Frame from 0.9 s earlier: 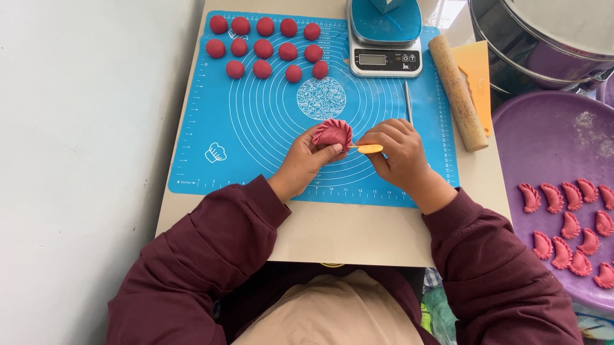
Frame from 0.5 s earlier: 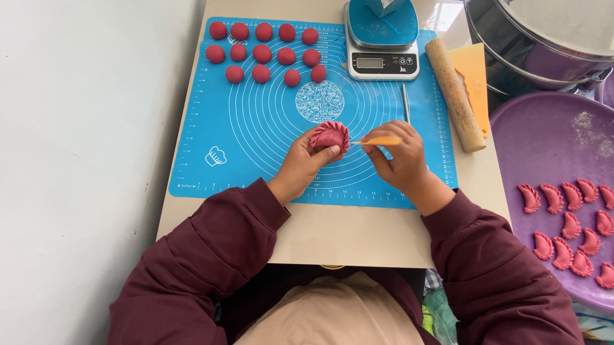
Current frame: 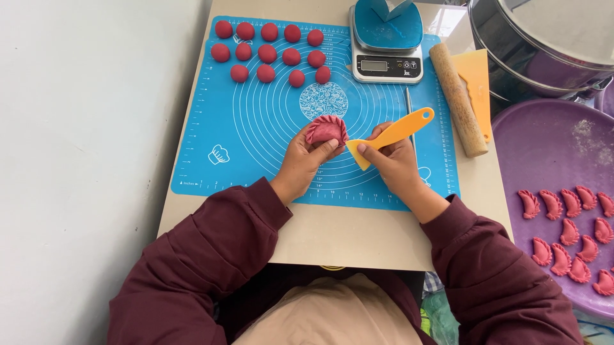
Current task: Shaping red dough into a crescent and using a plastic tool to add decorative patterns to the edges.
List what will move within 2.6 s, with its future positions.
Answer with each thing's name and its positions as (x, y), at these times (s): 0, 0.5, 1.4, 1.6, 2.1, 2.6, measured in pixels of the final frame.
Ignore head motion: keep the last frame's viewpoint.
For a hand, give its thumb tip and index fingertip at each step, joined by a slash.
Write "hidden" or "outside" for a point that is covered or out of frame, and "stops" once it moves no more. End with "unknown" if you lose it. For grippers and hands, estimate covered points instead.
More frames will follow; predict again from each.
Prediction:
red crescent dumpling: (326, 132) (328, 133) (327, 135) (327, 135) (328, 136) (337, 141)
orange plastic spatula with handle: (387, 137) (386, 135) (388, 137) (388, 137) (393, 135) (374, 136)
left hand: (338, 142)/(333, 121) (340, 144)/(336, 121) (339, 143)/(335, 122) (339, 145)/(335, 123) (339, 143)/(335, 123) (345, 149)/(339, 135)
right hand: (360, 146)/(371, 136) (360, 145)/(369, 135) (363, 147)/(371, 138) (361, 147)/(370, 138) (364, 145)/(373, 135) (371, 135)/(405, 99)

